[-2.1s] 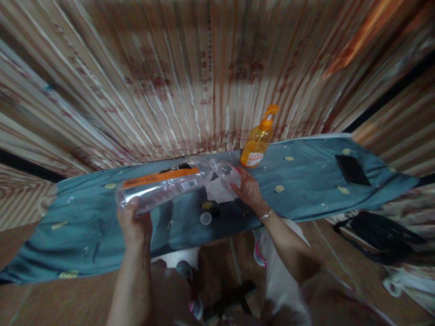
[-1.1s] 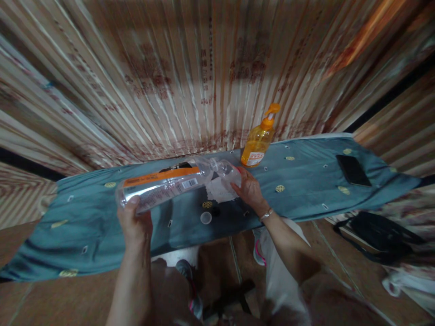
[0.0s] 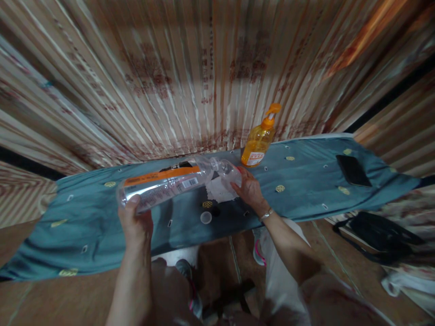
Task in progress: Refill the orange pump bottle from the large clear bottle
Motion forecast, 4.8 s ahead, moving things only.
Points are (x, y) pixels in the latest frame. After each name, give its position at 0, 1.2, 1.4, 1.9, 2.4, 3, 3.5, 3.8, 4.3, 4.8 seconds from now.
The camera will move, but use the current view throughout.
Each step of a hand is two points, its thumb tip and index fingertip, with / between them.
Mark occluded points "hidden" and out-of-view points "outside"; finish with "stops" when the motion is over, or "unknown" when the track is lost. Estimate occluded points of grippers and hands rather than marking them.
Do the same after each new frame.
left hand: (141, 192)/(128, 174) (142, 192)/(133, 176) (142, 191)/(131, 175) (142, 191)/(130, 174) (142, 187)/(131, 170) (140, 185)/(131, 174) (139, 181)/(129, 172) stops

